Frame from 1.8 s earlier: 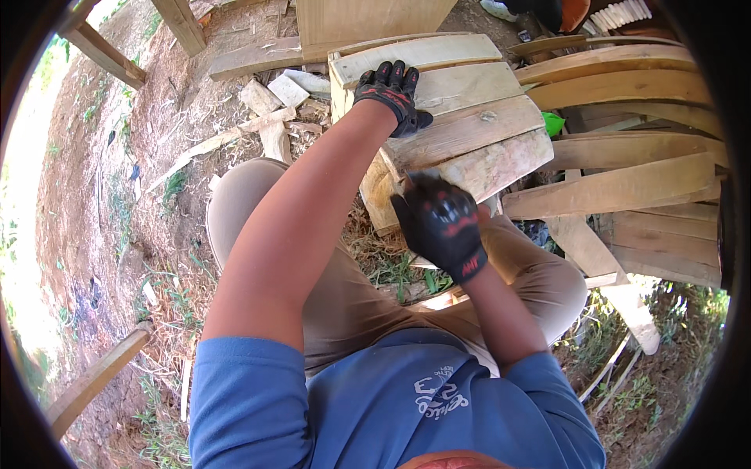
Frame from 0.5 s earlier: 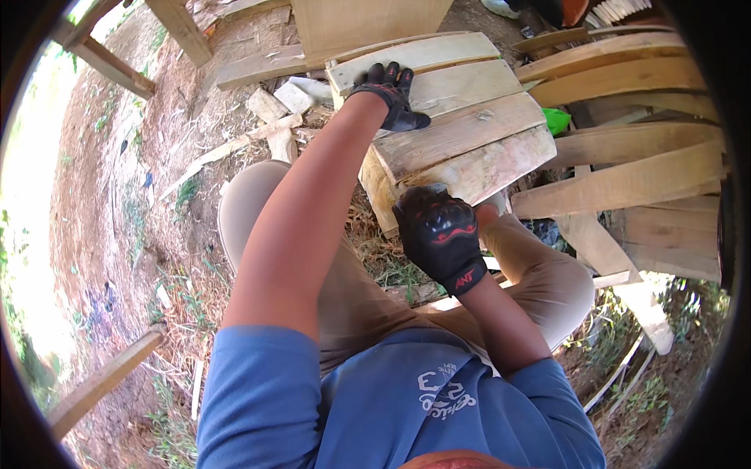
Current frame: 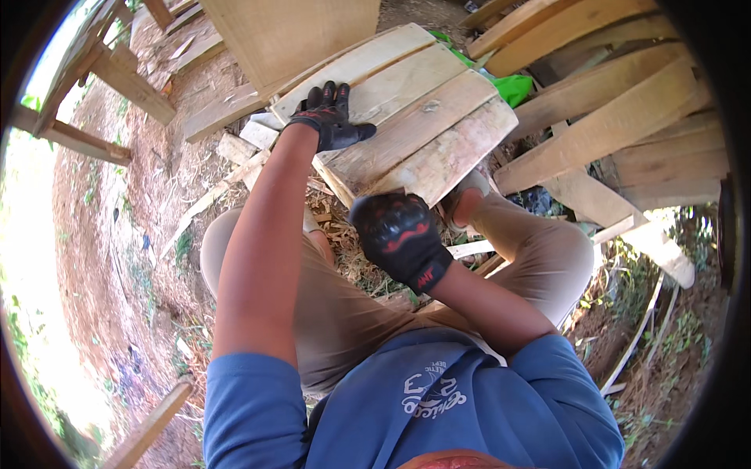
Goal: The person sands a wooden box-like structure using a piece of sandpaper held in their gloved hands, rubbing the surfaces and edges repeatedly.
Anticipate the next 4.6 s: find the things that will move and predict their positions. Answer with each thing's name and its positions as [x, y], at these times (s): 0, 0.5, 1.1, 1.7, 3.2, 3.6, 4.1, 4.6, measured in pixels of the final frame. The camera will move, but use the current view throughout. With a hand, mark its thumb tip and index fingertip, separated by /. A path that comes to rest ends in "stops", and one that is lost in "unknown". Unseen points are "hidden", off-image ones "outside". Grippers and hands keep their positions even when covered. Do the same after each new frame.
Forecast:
piece of sandpaper: [378, 198] [403, 245] [433, 231] [398, 192] [446, 177] [472, 156] [506, 130] [537, 106]
right hand: [365, 230]/[363, 218] [382, 275]/[392, 266] [394, 256]/[408, 261] [382, 225]/[381, 212] [438, 196]/[442, 194] [557, 101]/[557, 115] [516, 85]/[506, 102] [517, 119]/[520, 102]

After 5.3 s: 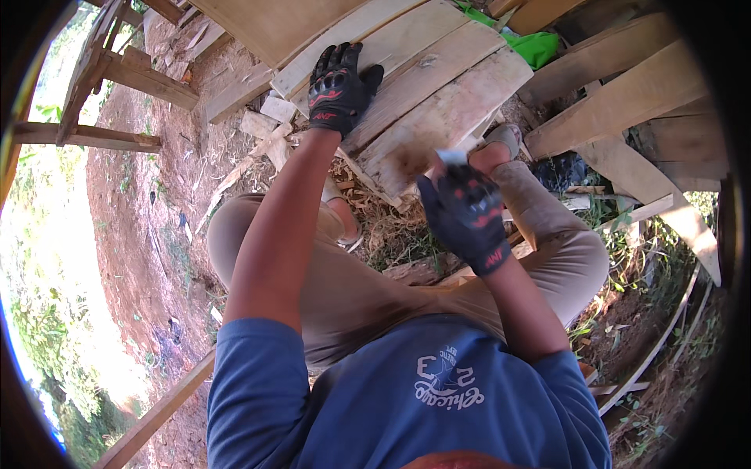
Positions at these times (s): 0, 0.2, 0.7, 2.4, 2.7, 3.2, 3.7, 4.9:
piece of sandpaper: [451, 159] [394, 130] [418, 136] [496, 195] [428, 111] [490, 177] hidden [497, 205]
left hand: [379, 67]/[357, 42] [381, 63]/[360, 38] [382, 67]/[362, 41] [377, 62]/[360, 39] [375, 64]/[358, 41] [374, 64]/[358, 42] [380, 60]/[364, 37] [431, 186]/[465, 153]
right hand: [423, 186]/[432, 178] [386, 165]/[386, 150] [398, 169]/[407, 163] [479, 208]/[483, 208] [411, 142]/[414, 134] [468, 200]/[474, 200] [496, 220]/[495, 214] [485, 218]/[487, 217]

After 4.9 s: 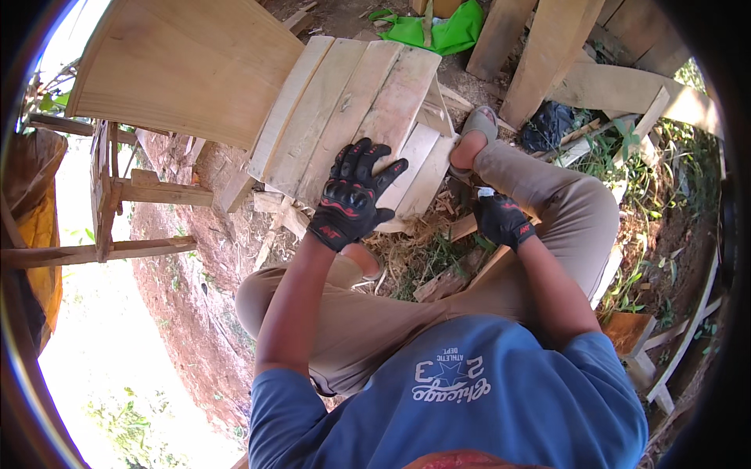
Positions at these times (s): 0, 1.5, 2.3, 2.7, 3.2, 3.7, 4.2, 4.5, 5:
piece of sandpaper: [485, 193] [486, 193] [484, 193] [485, 193] [478, 187] [400, 83] [429, 114] [416, 133] [436, 56]
left hand: [393, 209]/[405, 167] [383, 199]/[372, 157] [387, 163]/[373, 168] [400, 186]/[394, 140] [337, 134]/[322, 134] [348, 124]/[334, 124] stops
right hand: [477, 211]/[481, 209] [476, 210]/[479, 209] [474, 209]/[479, 209] [476, 212]/[480, 214] [470, 211]/[473, 207] [386, 102]/[397, 104] [426, 129]/[435, 128] [409, 159]/[419, 159] [418, 63]/[427, 66]

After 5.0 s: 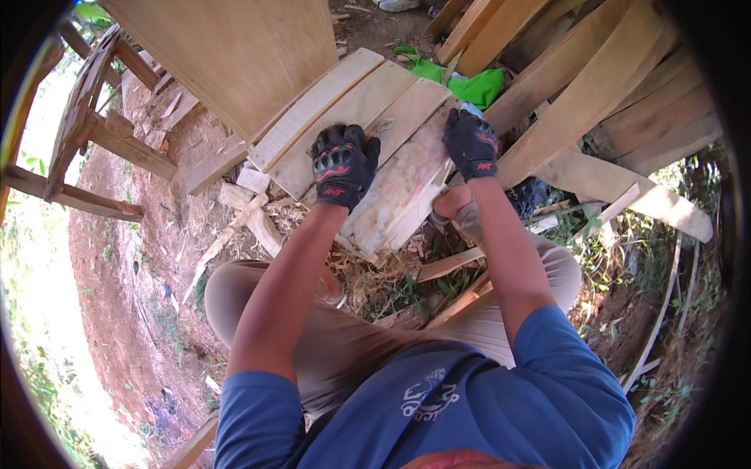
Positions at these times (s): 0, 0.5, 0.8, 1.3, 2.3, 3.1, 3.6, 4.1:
piece of sandpaper: [471, 113] [452, 165] [478, 123] [470, 137] [422, 200] [428, 116] [429, 163] [437, 167]
left hand: [374, 142]/[358, 137] [376, 132]/[363, 130] [377, 132]/[364, 131] [378, 131]/[368, 128] [377, 129]/[367, 126] [331, 174]/[324, 168] [369, 136]/[380, 119] [402, 193]/[413, 167]
right hand: [453, 113]/[458, 118] [438, 165]/[430, 176] [470, 122]/[461, 141] [457, 140]/[451, 152] [405, 213]/[411, 207] [416, 133]/[423, 134] [431, 176]/[441, 140] [438, 172]/[441, 141]

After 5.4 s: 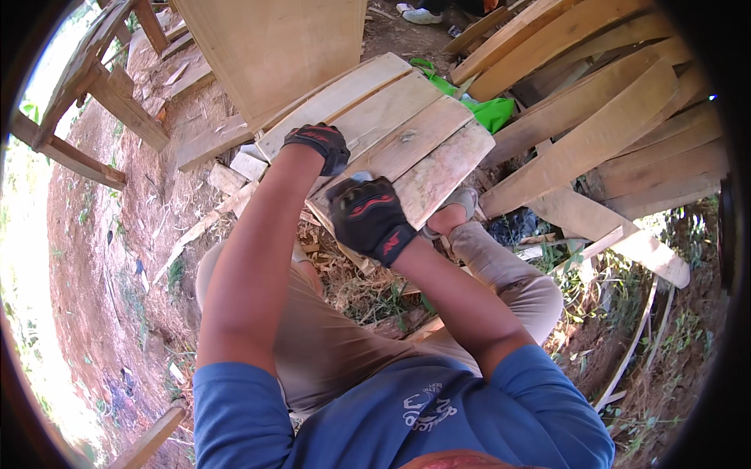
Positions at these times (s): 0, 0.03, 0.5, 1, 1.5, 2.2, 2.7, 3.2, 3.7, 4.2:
piece of sandpaper: [358, 179] [357, 180] [420, 137] [485, 111] [455, 173] [457, 173] [457, 157] [449, 91] [399, 126] hidden
left hand: [336, 155]/[331, 147] [334, 154]/[330, 146] [326, 159]/[321, 136] [338, 157]/[325, 129] [329, 158]/[317, 133] [313, 157]/[303, 130] [335, 158]/[325, 130] [292, 157]/[285, 150] [300, 165]/[290, 148] [315, 167]/[310, 161]
right hand: [341, 205]/[337, 196] [343, 203]/[340, 195] [411, 152]/[414, 156] [475, 116]/[476, 116] [437, 167]/[439, 182] [442, 174]/[451, 175] [440, 173]/[445, 176] [443, 95]/[445, 99] [398, 145]/[400, 141] [352, 194]/[352, 178]

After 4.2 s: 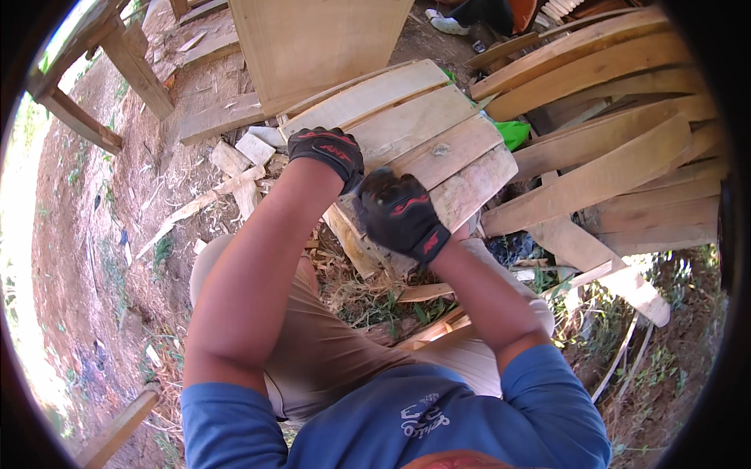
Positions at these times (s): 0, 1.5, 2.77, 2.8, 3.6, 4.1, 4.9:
piece of sandpaper: hidden [516, 130] [515, 130] [515, 130] [517, 129] [516, 129] [457, 173]
left hand: [343, 165]/[336, 156] [428, 143]/[446, 142] [443, 149]/[434, 140] [443, 148]/[434, 139] [458, 130]/[446, 122] [329, 98]/[331, 88] [347, 176]/[329, 159]
right hand: [376, 199]/[377, 182] [502, 121]/[494, 131] [501, 121]/[495, 131] [501, 121]/[495, 131] [502, 121]/[497, 132] [507, 120]/[506, 128] [467, 198]/[455, 169]

